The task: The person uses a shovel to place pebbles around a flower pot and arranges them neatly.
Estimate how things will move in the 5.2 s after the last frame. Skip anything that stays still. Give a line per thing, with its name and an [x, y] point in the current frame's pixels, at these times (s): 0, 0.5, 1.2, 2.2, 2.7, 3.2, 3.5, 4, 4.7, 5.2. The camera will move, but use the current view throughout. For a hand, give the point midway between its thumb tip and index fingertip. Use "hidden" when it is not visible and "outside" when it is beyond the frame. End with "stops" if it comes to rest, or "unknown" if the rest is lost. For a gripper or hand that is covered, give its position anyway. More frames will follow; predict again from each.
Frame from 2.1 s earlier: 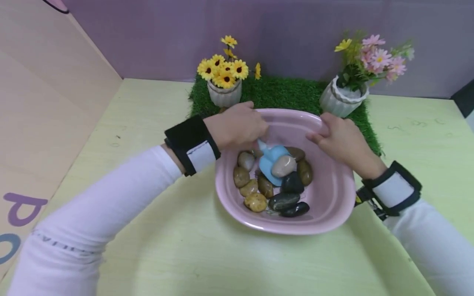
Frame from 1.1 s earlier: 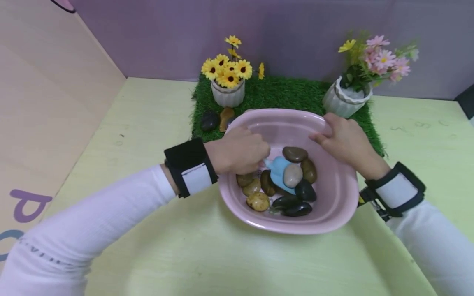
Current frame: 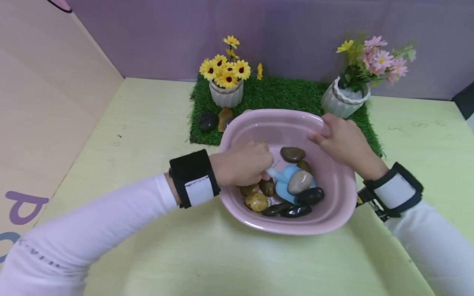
light blue toy shovel: [284, 180] [284, 179] [288, 177] [293, 165] [290, 152] [284, 136] [286, 127] [277, 111] [257, 97] [251, 97]
gray-beige oval pebble: [300, 182] [299, 181] [304, 176] [312, 160] [308, 146] [302, 130] [303, 118] [293, 102] [270, 87] [263, 87]
chunky black pebble: [310, 196] [307, 195] [315, 189] [325, 172] [324, 156] [318, 139] [320, 127] [311, 107] [286, 90] [279, 88]
left hand: [270, 175] [269, 175] [268, 173] [271, 166] [264, 156] [257, 141] [261, 130] [255, 118] [239, 109] [234, 109]

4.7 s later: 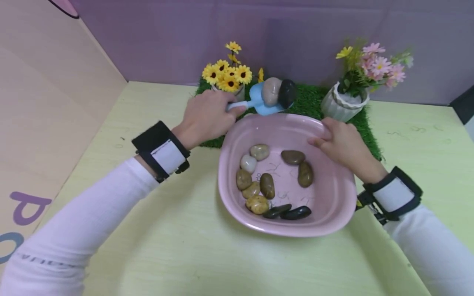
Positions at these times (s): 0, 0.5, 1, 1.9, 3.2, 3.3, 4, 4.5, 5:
light blue toy shovel: [258, 101] [253, 100] [250, 99] [253, 105] [255, 110] [256, 110] [263, 110] [266, 108] [269, 99]
gray-beige oval pebble: [271, 91] [264, 91] [262, 90] [264, 100] [268, 109] [269, 109] hidden hidden hidden
chunky black pebble: [287, 94] [280, 92] [276, 92] [277, 102] [280, 110] [282, 111] hidden hidden hidden
left hand: [241, 112] [235, 112] [231, 112] [238, 113] [241, 123] [241, 123] [243, 120] [245, 115] [246, 104]

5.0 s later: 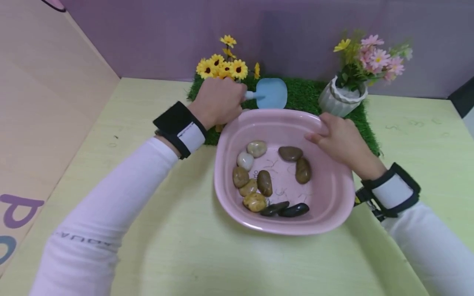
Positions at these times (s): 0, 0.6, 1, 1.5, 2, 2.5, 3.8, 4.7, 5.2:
light blue toy shovel: [266, 95] [269, 86] [268, 87] [272, 116] [265, 136] [258, 148] [256, 161] [246, 167] [258, 179]
light brown rounded pebble: [240, 176] [240, 176] [240, 176] [240, 176] [240, 176] [240, 176] [240, 182] [248, 191] [253, 194]
tan pebble: [248, 187] [248, 187] [248, 187] [248, 187] [248, 187] [248, 187] [249, 191] [252, 202] [260, 206]
mottled yellow pebble: [255, 201] [255, 201] [255, 201] [255, 201] [255, 201] [255, 201] [256, 201] [262, 203] [272, 205]
oblong brown pebble: [264, 183] [264, 183] [264, 183] [264, 183] [264, 183] [264, 183] [270, 188] [277, 189] [287, 186]
dark green-gray pebble: [275, 208] [275, 208] [275, 208] [275, 208] [275, 208] [275, 208] [275, 208] [281, 204] [290, 204]
left hand: [242, 100] [242, 92] [241, 94] [244, 105] [245, 122] [241, 132] [246, 135] [232, 151] [244, 161]

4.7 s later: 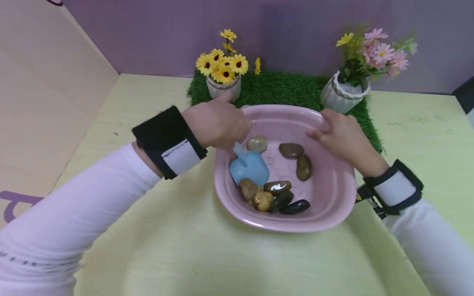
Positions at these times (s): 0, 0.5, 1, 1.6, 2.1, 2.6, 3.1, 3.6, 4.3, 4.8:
light blue toy shovel: [247, 164] [259, 176] [270, 178] [284, 176] [296, 169] [295, 173] [291, 173] [287, 166] [288, 129] [280, 103]
light brown rounded pebble: [248, 188] [253, 192] [265, 193] [279, 192] [290, 183] [292, 188] [290, 188] [288, 178] [293, 141] [290, 111]
tan pebble: [253, 200] [261, 204] [274, 203] [294, 201] [309, 188] [310, 193] [308, 193] [307, 185] [315, 140] [309, 108]
mottled yellow pebble: [263, 201] [273, 202] [289, 201] [310, 200] [276, 202] stops
oblong brown pebble: [278, 187] [288, 183] [291, 177] [283, 178] [277, 178] stops
dark green-gray pebble: [281, 201] [291, 201] [302, 196] hidden hidden hidden hidden [295, 191] stops
flat black pebble: [295, 206] [302, 205] [314, 196] [320, 191] hidden hidden hidden [314, 192] stops
left hand: [233, 148] [244, 159] [255, 163] [262, 164] [267, 159] [269, 161] [259, 163] [258, 153] [262, 123] [253, 108]

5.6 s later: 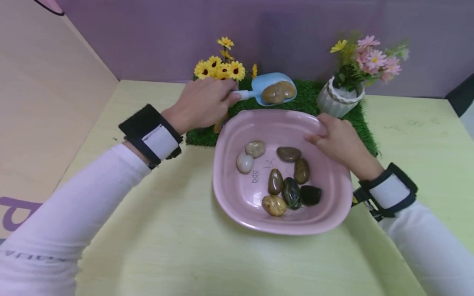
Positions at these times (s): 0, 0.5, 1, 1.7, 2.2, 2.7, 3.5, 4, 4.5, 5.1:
light blue toy shovel: [262, 90] [261, 92] [265, 93] [269, 97] [268, 98] [268, 100] [277, 100] [282, 99] [286, 89] [275, 119]
light brown rounded pebble: [273, 95] [271, 97] [276, 99] [280, 102] [278, 104] [280, 106] hidden hidden hidden hidden
tan pebble: [287, 90] [281, 93] [286, 96] [290, 101] [287, 104] [287, 107] [291, 109] hidden hidden hidden
left hand: [237, 101] [240, 99] [245, 99] [250, 102] [249, 104] [250, 105] [256, 100] [259, 96] [258, 91] [249, 108]

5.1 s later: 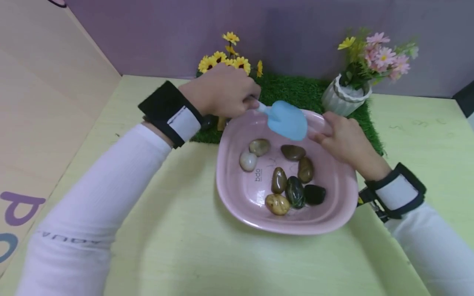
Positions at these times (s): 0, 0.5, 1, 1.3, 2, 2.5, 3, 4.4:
light blue toy shovel: [282, 118] [262, 146] [265, 159] [269, 165] [282, 177] [282, 178] [281, 180] [288, 171]
oblong brown pebble: [279, 180] [279, 180] [282, 181] [285, 181] [293, 184] [292, 184] [291, 186] [301, 175]
dark green-gray pebble: [295, 192] [295, 192] [296, 197] [297, 197] [297, 200] [298, 201] [299, 200] [313, 191]
flat black pebble: [315, 194] [315, 194] [315, 194] [315, 194] [314, 197] [316, 197] [317, 200] [327, 198]
left hand: [256, 106] [249, 131] [245, 146] [248, 153] [264, 170] [263, 169] [262, 172] [266, 166]

